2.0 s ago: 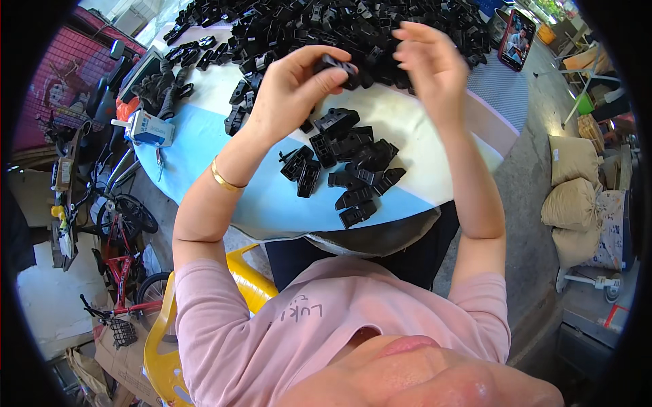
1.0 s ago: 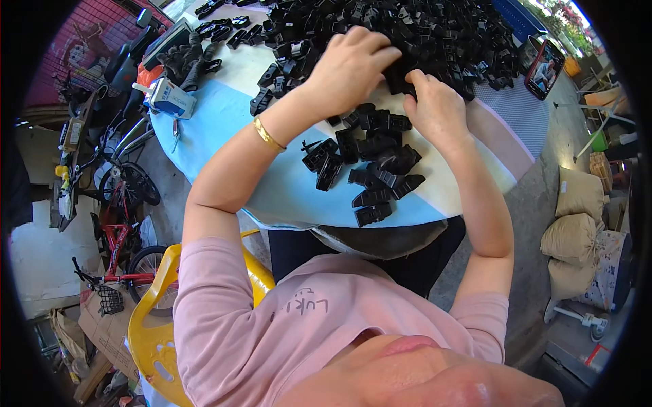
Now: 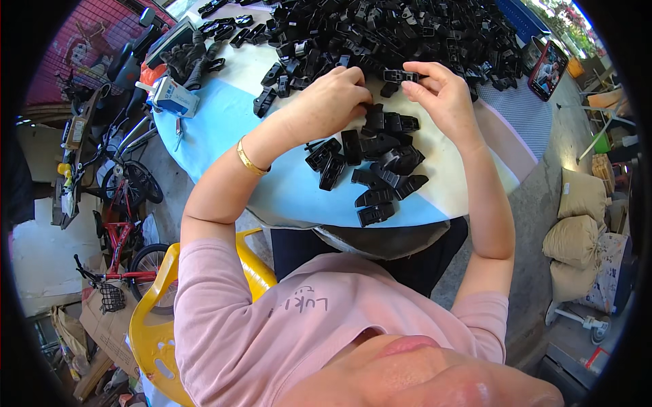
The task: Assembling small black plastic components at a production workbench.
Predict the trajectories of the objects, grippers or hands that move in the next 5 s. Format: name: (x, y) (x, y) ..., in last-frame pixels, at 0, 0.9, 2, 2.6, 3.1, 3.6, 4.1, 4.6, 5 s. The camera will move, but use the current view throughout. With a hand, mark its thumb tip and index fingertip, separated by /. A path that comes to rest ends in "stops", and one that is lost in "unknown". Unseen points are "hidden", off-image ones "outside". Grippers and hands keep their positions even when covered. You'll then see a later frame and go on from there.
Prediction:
black plastic buckle: (400, 76) (384, 71) hidden hidden hidden hidden hidden hidden hidden
bunch of black plastic buckles: (385, 184) (385, 184) (383, 182) (394, 208) (393, 234) hidden hidden hidden hidden
bunch of black plastic buckles: hidden hidden hidden (392, 149) (392, 149) (392, 149) (389, 165) hidden hidden
left hand: (359, 113)/(371, 100) (376, 76)/(379, 54) (370, 239)/(365, 160) (384, 241)/(397, 230) (369, 255)/(376, 247) (366, 261)/(366, 260) (380, 270)/(380, 267) stops
right hand: (409, 84)/(407, 67) (391, 87)/(395, 67) (386, 199)/(391, 134) (396, 231)/(407, 204) (397, 243)/(395, 237) (399, 261)/(398, 256) (380, 175)/(376, 138) (376, 264)/(383, 241) (338, 165)/(335, 132)

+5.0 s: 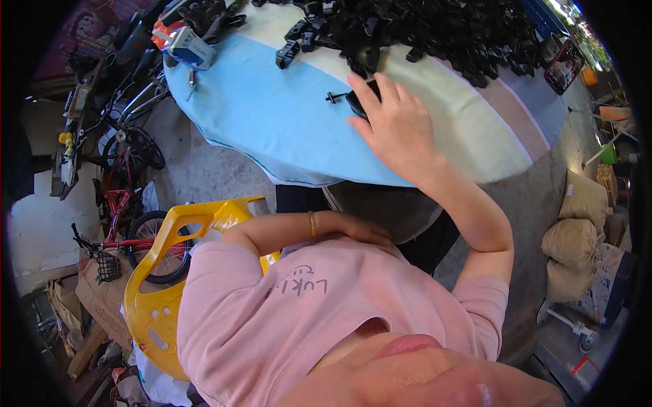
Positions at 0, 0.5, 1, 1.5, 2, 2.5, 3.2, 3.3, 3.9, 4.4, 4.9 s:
black plastic lever piece: hidden hidden (361, 70) (399, 53) (366, 88) stops
black plastic buckle: hidden hidden hidden hidden (361, 30) (381, 39) (385, 43) (386, 39) (381, 48) (377, 43) (386, 52)
left hand: (387, 245)/(388, 239) (336, 250)/(352, 239) (327, 68)/(318, 21) (364, 67)/(358, 30) (369, 41)/(366, 25) (370, 28)/(386, 24) (382, 34)/(387, 35) (390, 55)/(388, 36) (395, 65)/(390, 43) (392, 59)/(390, 40) (394, 69)/(405, 53)
right hand: (357, 120)/(356, 86) (400, 232)/(389, 213) (359, 94)/(365, 66) (393, 66)/(393, 48) (399, 29)/(387, 29) (394, 44)/(394, 35) (391, 49)/(401, 37) (393, 49)/(402, 37) (401, 45)/(407, 46) (398, 50)/(397, 39) (421, 36)/(412, 26)

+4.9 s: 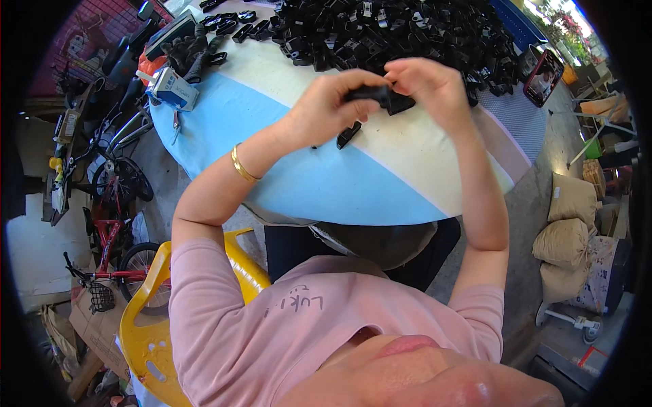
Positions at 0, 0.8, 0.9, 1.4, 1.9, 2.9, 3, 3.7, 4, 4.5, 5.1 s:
black plastic lever piece: (347, 135) (347, 135) (347, 135) (347, 135) (347, 135) (366, 124) (370, 123) (388, 73) (393, 64) (391, 74) hidden
black plastic buckle: (367, 96) (398, 160) stops
black plastic buckle: hidden (377, 59) (378, 67) (386, 67) (384, 65) (384, 201) (383, 202) (370, 209) stops
black plastic buckle: hidden hidden hidden hidden hidden hidden hidden (348, 54) (358, 48) (378, 64) (392, 146)
left hand: (376, 111)/(386, 92) (383, 73)/(375, 53) (382, 77)/(373, 56) (381, 66)/(385, 50) (385, 75)/(387, 46) (373, 217)/(395, 199) (375, 219)/(395, 200) (332, 66)/(348, 50) (356, 62)/(355, 42) (381, 77)/(379, 54) (392, 155)/(406, 133)
right hand: (402, 74)/(392, 63) (396, 86)/(396, 72) (396, 78)/(393, 65) (402, 63)/(393, 54) (403, 64)/(390, 56) (371, 132)/(368, 117) (375, 130)/(373, 116) (397, 71)/(386, 66) (403, 65)/(394, 63) (392, 73)/(391, 74) (412, 69)/(412, 62)

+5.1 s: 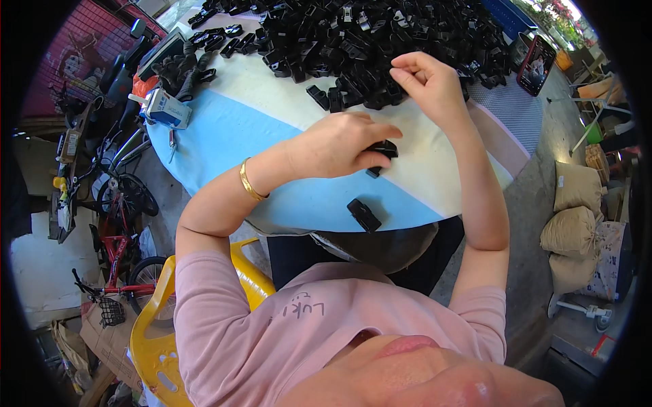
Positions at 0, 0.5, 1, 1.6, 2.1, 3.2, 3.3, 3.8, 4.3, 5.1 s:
black plastic buckle: (382, 150) (353, 172) stops
black plastic buckle: hidden (349, 53) (342, 48) (362, 64) (352, 82) (379, 141) stops
black plastic buckle: hidden hidden hidden hidden hidden hidden hidden (325, 39) (319, 42) (365, 72)
black plastic lever piece: hidden hidden hidden hidden hidden hidden (384, 79) (380, 104) (456, 300) (374, 82)
left hand: (382, 159)/(395, 135) (345, 60)/(355, 42) (348, 52)/(345, 35) (342, 44)/(359, 54) (352, 62)/(370, 77) (353, 57)/(353, 50) (355, 63)/(356, 53) (326, 40)/(327, 27) (333, 41)/(323, 36) (351, 60)/(369, 64)
right hand: (396, 69)/(396, 62) (394, 85)/(394, 63) (393, 68)/(393, 49) (380, 77)/(376, 54) (381, 87)/(367, 69) (377, 89)/(383, 78) (382, 86)/(386, 74) (399, 102)/(383, 85) (466, 303)/(402, 318) (388, 78)/(381, 65)

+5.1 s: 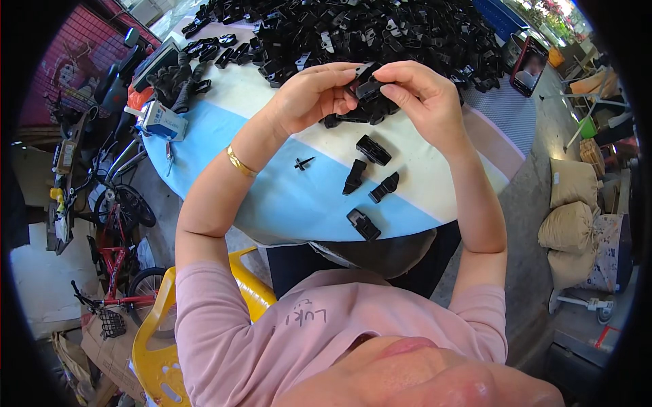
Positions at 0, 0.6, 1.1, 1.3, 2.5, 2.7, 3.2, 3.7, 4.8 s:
black plastic buckle: (362, 81) (361, 88) (366, 161) (365, 178) stops
black plastic buckle: hidden hidden hidden hidden (277, 62) (285, 51) (355, 84) (345, 75) (333, 78)
black plastic lever piece: hidden hidden hidden (389, 116) (377, 103) (378, 89) (367, 88) (389, 82) hidden
left hand: (348, 70)/(365, 73) (369, 105)/(369, 83) (370, 179)/(382, 153) (374, 196)/(390, 164) (281, 68)/(278, 52) (286, 60)/(289, 38) (356, 91)/(356, 76) (343, 75)/(354, 68) (356, 86)/(359, 72)
right hand: (385, 88)/(378, 75) (376, 93)/(375, 74) (380, 108)/(380, 95) (385, 125)/(383, 109) (372, 106)/(373, 94) (372, 93)/(373, 77) (363, 102)/(361, 79) (385, 77)/(382, 61) (406, 70)/(409, 57)

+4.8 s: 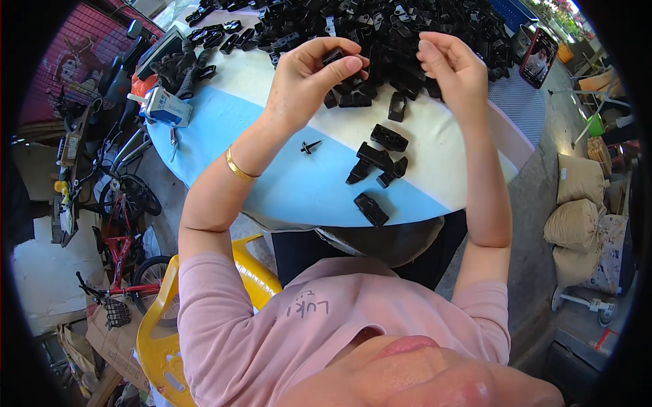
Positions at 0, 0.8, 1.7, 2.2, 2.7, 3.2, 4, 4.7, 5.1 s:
black plastic buckle: (338, 61) (374, 150) stops
black plastic buckle: hidden (360, 96) (364, 70) (358, 76) (354, 98) (351, 146) stops
black plastic buckle: hidden hidden hidden hidden hidden (316, 56) (339, 66) (362, 72) (348, 78)
black plastic lever piece: hidden hidden hidden hidden hidden (371, 83) (367, 89) (371, 65) hidden
left hand: (362, 69)/(365, 55) (360, 100)/(360, 84) (364, 82)/(359, 58) (368, 81)/(363, 57) (372, 109)/(376, 84) (331, 54)/(312, 54) (339, 57)/(335, 46) (355, 70)/(357, 57) (356, 69)/(360, 64)
right hand: (413, 54)/(415, 42) (393, 84)/(390, 70) (379, 79)/(380, 54) (369, 91)/(371, 68) (395, 60)/(389, 57) (369, 92)/(369, 78) (377, 101)/(380, 87) (387, 83)/(386, 71) (369, 97)/(364, 90)

